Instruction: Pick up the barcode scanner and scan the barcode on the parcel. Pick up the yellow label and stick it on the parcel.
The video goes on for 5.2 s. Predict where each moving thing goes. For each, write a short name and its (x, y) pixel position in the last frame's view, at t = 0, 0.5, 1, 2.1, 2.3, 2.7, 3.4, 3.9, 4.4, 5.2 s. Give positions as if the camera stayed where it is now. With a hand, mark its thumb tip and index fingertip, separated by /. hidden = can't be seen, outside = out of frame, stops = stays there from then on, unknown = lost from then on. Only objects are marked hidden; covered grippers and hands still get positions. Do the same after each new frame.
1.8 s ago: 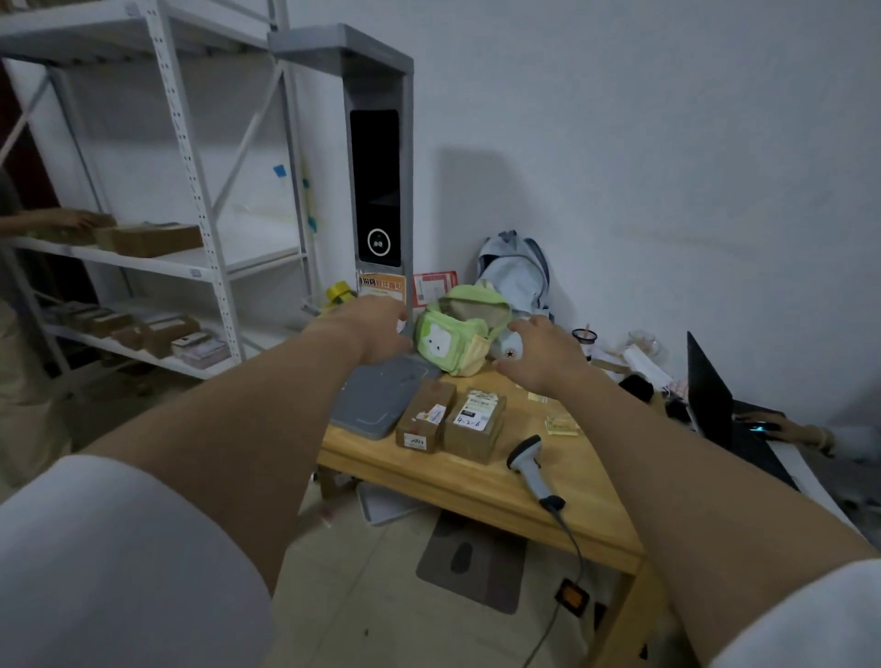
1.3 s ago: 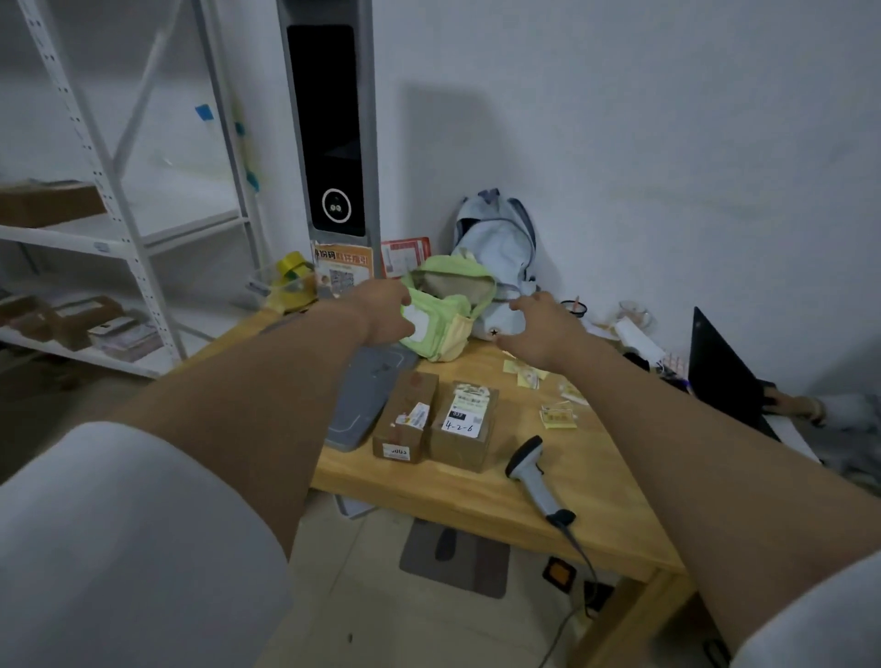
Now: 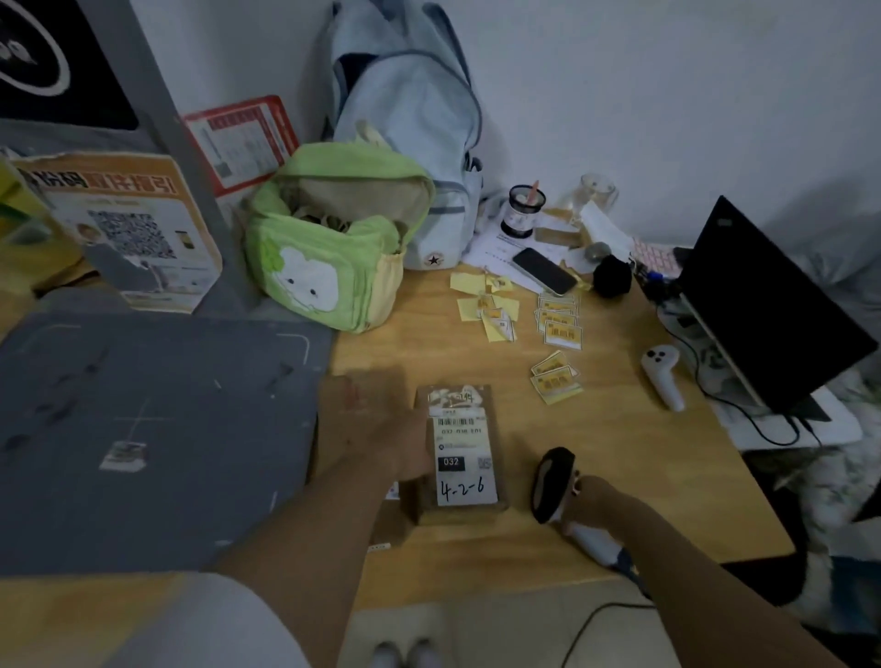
handheld barcode scanner: (569, 510) (570, 502) (520, 437) (518, 432) (526, 438) (565, 468) (536, 513) (536, 497) stops
right hand: (562, 508)/(576, 498) (545, 508)/(553, 506) (482, 418)/(487, 431) (487, 416)/(493, 427) (499, 419)/(505, 434) (543, 485)/(551, 481) (529, 533)/(545, 511) (550, 452)/(565, 432) (568, 395)/(572, 378) (571, 369)/(569, 378)

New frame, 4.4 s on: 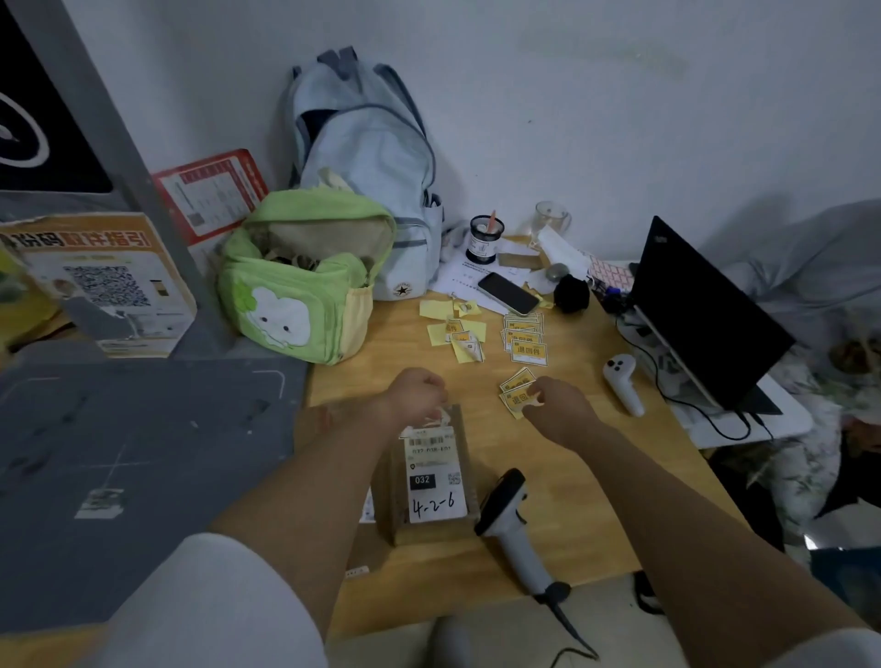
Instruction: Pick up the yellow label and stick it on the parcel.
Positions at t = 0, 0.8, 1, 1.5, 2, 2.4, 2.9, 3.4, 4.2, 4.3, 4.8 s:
yellow printed label: (520, 399) (522, 398) (525, 398) (524, 385) (496, 346) (463, 306) (450, 260) (479, 196) (427, 375) (425, 384) (426, 408)
pale yellow label backing paper: hidden hidden hidden hidden hidden hidden (443, 287) (421, 271) (384, 350) (386, 360) (388, 379)
left hand: (443, 395)/(447, 388) (493, 375)/(495, 376) (512, 383)/(512, 388) (513, 382)/(515, 384) (485, 347)/(483, 350) (428, 314)/(441, 312) (411, 268)/(422, 249) (393, 284)/(371, 284) (410, 384)/(373, 344) (409, 395)/(374, 355) (407, 406)/(386, 373)
right hand: (527, 405)/(531, 390) (537, 383)/(535, 391) (539, 390)/(540, 391) (539, 391)/(535, 383) (515, 346)/(516, 345) (480, 311)/(482, 310) (477, 263)/(474, 260) (472, 219)/(452, 224) (449, 375)/(448, 371) (448, 392)/(449, 383) (451, 416)/(446, 405)

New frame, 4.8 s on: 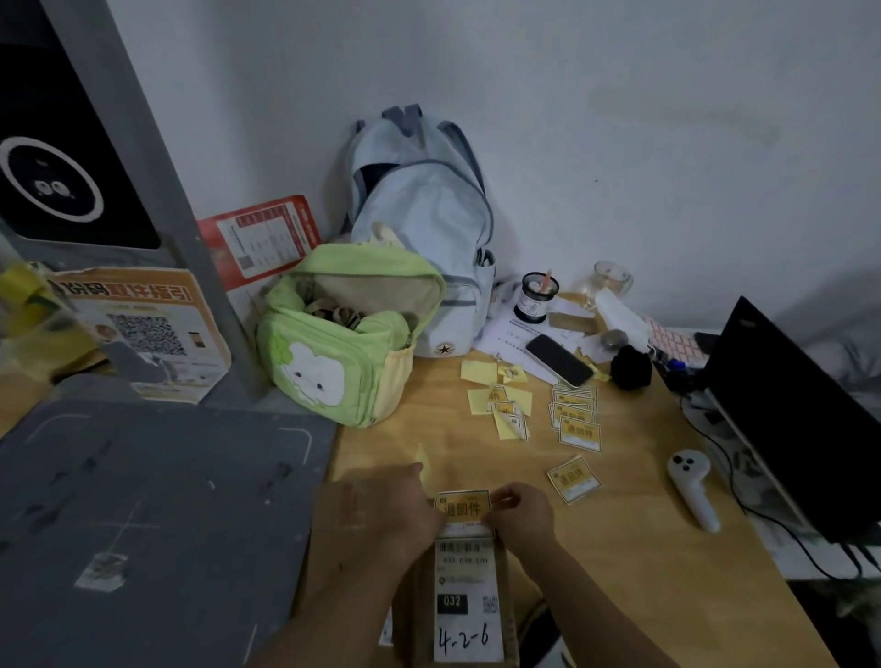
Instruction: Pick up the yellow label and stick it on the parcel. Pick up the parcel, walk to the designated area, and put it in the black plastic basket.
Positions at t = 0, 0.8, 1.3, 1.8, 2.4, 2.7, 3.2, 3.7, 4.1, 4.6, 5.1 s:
cardboard parcel marked 4-2-6: (464, 587) (464, 587) (464, 587) (464, 587) (464, 587) (462, 592) (460, 526) (600, 489) outside hidden hidden
yellow printed label: (463, 511) (454, 514) (468, 515) (464, 521) (464, 521) (464, 523) (463, 457) (637, 397) outside hidden hidden
pale yellow label backing paper: (421, 461) (442, 474) (455, 482) (465, 449) (489, 459) (460, 483) (460, 483) (460, 483) hidden hidden hidden
left hand: (441, 505)/(420, 458) (449, 521)/(412, 459) (454, 515)/(458, 480) (448, 450)/(446, 441) (430, 476)/(426, 464) (442, 510)/(428, 501) (436, 453)/(427, 448) (571, 365)/(589, 352) outside unknown
right hand: (490, 520)/(485, 507) (474, 547)/(458, 523) (479, 524)/(478, 489) (488, 463)/(493, 442) (484, 471)/(493, 453) (477, 503)/(489, 530) (486, 469)/(495, 477) (640, 451)/(644, 425) outside unknown

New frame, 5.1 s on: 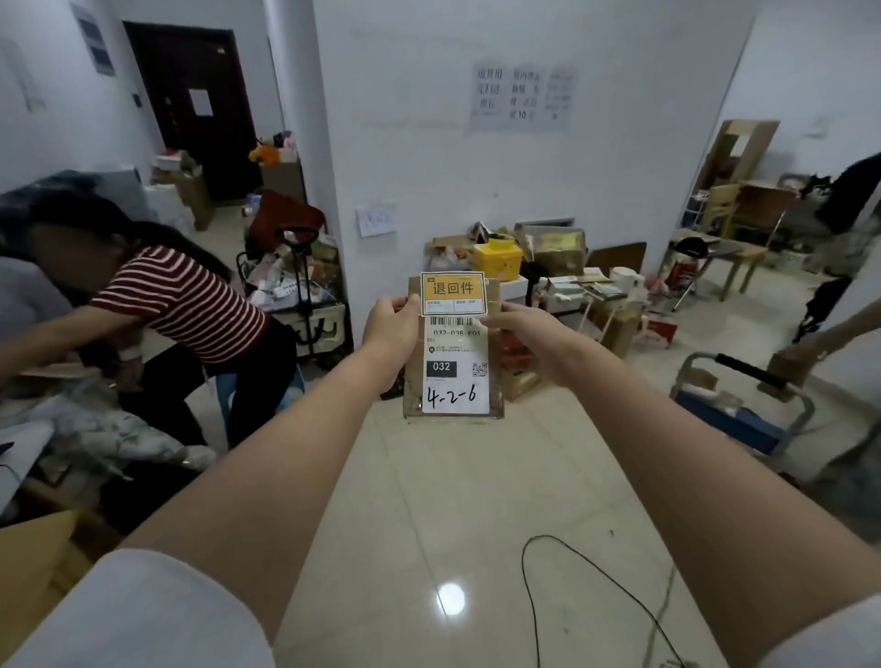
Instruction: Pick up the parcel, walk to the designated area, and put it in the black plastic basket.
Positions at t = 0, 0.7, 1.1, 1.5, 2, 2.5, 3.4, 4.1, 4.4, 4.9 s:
cardboard parcel marked 4-2-6: (454, 348) (423, 255) (402, 234) (404, 215) (398, 197) (380, 183) (382, 236) (389, 315) (394, 336) (394, 351)
yellow printed label: (453, 293) (422, 214) (400, 201) (400, 189) (393, 176) (377, 166) (379, 228) (386, 309) (391, 330) (391, 346)
left hand: (413, 294)/(413, 302) (399, 216)/(397, 223) (389, 208)/(383, 206) (392, 194)/(387, 194) (387, 181)/(384, 181) (370, 170)/(369, 168) (377, 232)/(378, 228) (385, 314)/(384, 315) (391, 336)/(390, 337) (392, 351)/(390, 352)
right hand: (480, 323)/(471, 312) (431, 228)/(431, 225) (403, 210)/(407, 212) (408, 196)/(411, 201) (404, 181)/(402, 183) (382, 171)/(386, 173) (382, 232)/(389, 234) (393, 315)/(393, 313) (397, 336)/(397, 337) (397, 352)/(397, 353)

